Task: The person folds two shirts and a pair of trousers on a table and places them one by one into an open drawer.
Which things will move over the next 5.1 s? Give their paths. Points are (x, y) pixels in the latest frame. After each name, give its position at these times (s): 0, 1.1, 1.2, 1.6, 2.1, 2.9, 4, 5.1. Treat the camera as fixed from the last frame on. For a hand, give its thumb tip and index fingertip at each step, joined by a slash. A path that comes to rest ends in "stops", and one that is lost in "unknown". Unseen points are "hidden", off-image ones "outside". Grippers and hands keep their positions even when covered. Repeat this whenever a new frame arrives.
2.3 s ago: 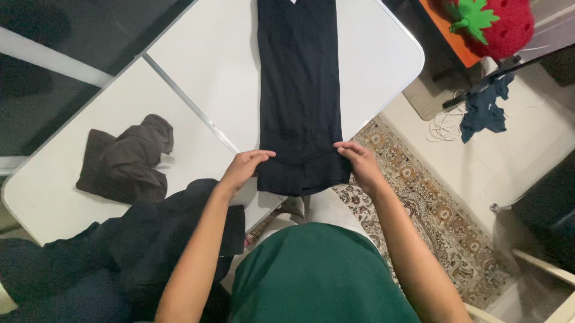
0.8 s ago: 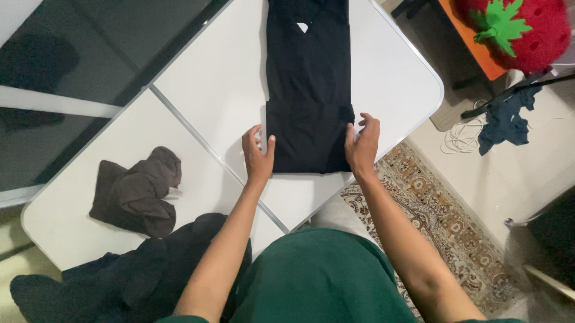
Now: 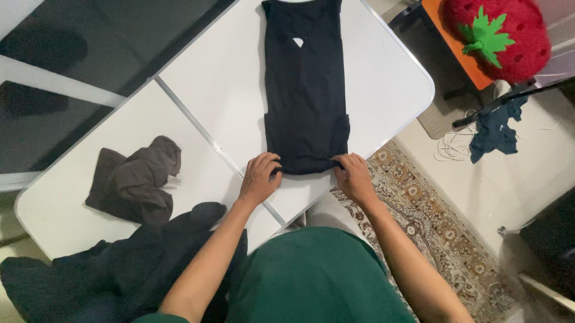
black T-shirt with crest logo: (305, 88) (295, 108) (292, 105) (293, 105) (288, 98) (300, 105) (337, 75) (301, 130)
left hand: (279, 174)/(278, 168) (259, 99)/(257, 99) (254, 85)/(252, 87) (254, 71)/(251, 74) (284, 96)/(274, 76) (274, 130)/(267, 110) (291, 126)/(299, 123) (269, 128)/(262, 120)
right hand: (337, 170)/(334, 159) (333, 78)/(332, 75) (326, 64)/(327, 64) (328, 61)/(330, 62) (285, 88)/(289, 67) (325, 131)/(330, 110) (331, 113)/(330, 88) (328, 124)/(339, 113)

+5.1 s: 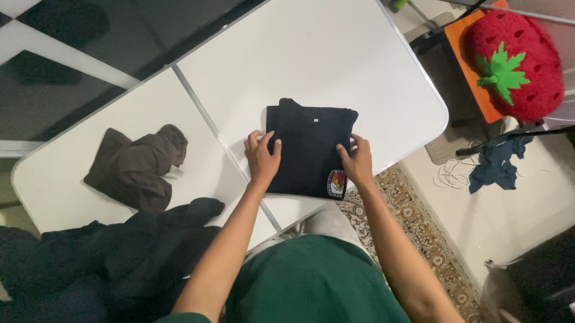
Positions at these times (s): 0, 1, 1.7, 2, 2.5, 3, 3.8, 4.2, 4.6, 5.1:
black T-shirt with crest logo: (311, 149) (309, 156) (307, 150) (308, 159) (331, 193) (423, 198) outside outside outside outside
left hand: (280, 143)/(273, 134) (270, 130)/(265, 119) (279, 133)/(262, 132) (278, 149)/(270, 146) (303, 186)/(304, 175) (399, 185)/(395, 168) outside/(573, 67) outside outside outside
right hand: (339, 146)/(352, 136) (343, 129)/(344, 131) (332, 137)/(350, 135) (336, 148)/(341, 147) (368, 193)/(367, 181) (473, 216)/(478, 198) outside outside outside outside

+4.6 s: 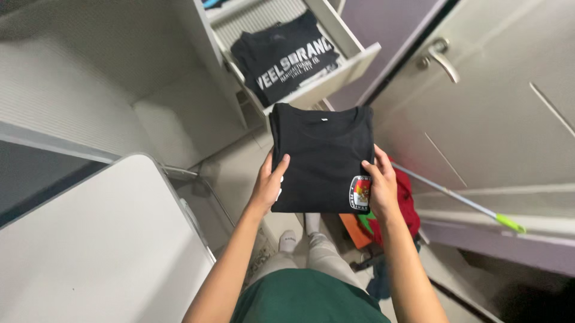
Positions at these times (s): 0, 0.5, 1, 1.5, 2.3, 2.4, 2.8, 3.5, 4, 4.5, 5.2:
black T-shirt with crest logo: (322, 159) (311, 49) outside outside outside outside outside outside outside hidden hidden
left hand: (287, 157)/(284, 143) (282, 52)/(271, 44) outside outside outside outside (289, 63)/(280, 50) (254, 125)/(249, 122) (187, 241)/(188, 231) outside outside
right hand: (364, 163)/(367, 142) (352, 33)/(350, 11) outside outside outside outside (300, 53)/(294, 42) (271, 91)/(266, 99) (193, 192)/(196, 201) outside outside

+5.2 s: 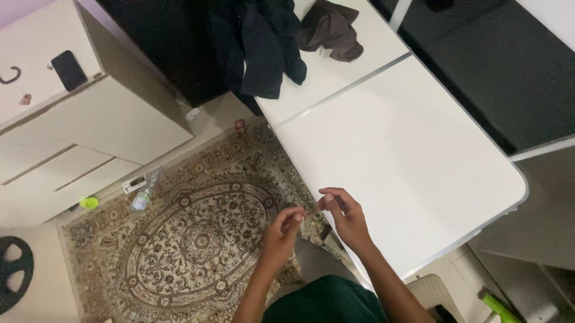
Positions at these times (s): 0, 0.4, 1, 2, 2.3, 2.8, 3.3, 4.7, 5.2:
brown printed T-shirt: (330, 30) (330, 30) (330, 30) (330, 30) (330, 30) (326, 30) (329, 34) (302, 66) (317, 79)
left hand: (300, 215)/(304, 209) (279, 132)/(286, 132) (280, 65)/(285, 68) (211, 41)/(214, 41) (204, 42)/(206, 41) (85, 74)/(35, 68) (82, 82)/(41, 72) (277, 56)/(280, 30) (312, 25)/(314, 28)
right hand: (328, 196)/(320, 193) (308, 123)/(307, 117) (303, 70)/(306, 69) (298, 21)/(304, 17) (296, 36)/(303, 28) (295, 29)/(301, 28) (299, 36)/(305, 32) (293, 48)/(297, 50) (333, 61)/(341, 58)

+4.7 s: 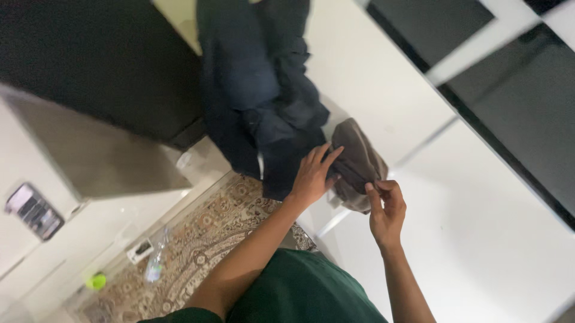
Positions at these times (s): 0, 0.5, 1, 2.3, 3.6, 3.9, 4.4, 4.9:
brown printed T-shirt: (358, 166) (403, 192) (427, 221) (491, 264) outside (463, 214) (431, 221) (425, 220)
left hand: (336, 177)/(339, 148) (401, 167)/(398, 161) (457, 201)/(464, 186) (401, 181)/(425, 168) (425, 138)/(470, 141) (346, 188)/(372, 186) (319, 209)/(337, 203) (314, 209)/(331, 202)
right hand: (370, 187)/(375, 187) (433, 207)/(438, 194) (450, 228)/(455, 218) outside outside outside outside outside

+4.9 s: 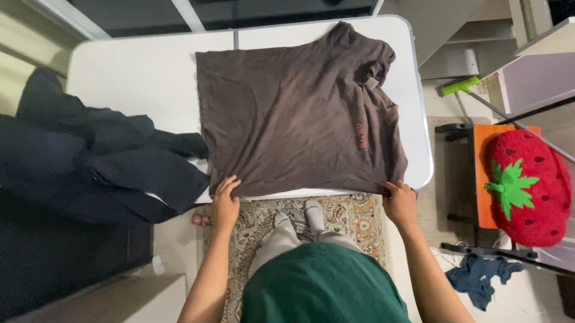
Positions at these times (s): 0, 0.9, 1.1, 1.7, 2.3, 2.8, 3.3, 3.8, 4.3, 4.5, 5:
brown printed T-shirt: (300, 118) (317, 149) (324, 160) (306, 98) (301, 104) (303, 112) (304, 122) (302, 127) stops
left hand: (233, 200)/(236, 182) (194, 189)/(196, 181) (160, 181)/(168, 169) (233, 65)/(225, 50) (237, 164)/(226, 146) (239, 185)/(232, 168) (217, 178)/(201, 167) (214, 175)/(206, 173) (208, 189)/(208, 189) (202, 188)/(202, 186) (187, 183)/(172, 173)
right hand: (387, 198)/(382, 184) (469, 208)/(462, 185) (462, 152)/(460, 127) (391, 45)/(396, 14) (377, 171)/(402, 174) (396, 173)/(391, 172) (388, 202)/(386, 203) (385, 211)/(379, 214) (394, 219)/(386, 217) (383, 222)/(380, 214) (406, 224)/(405, 222)

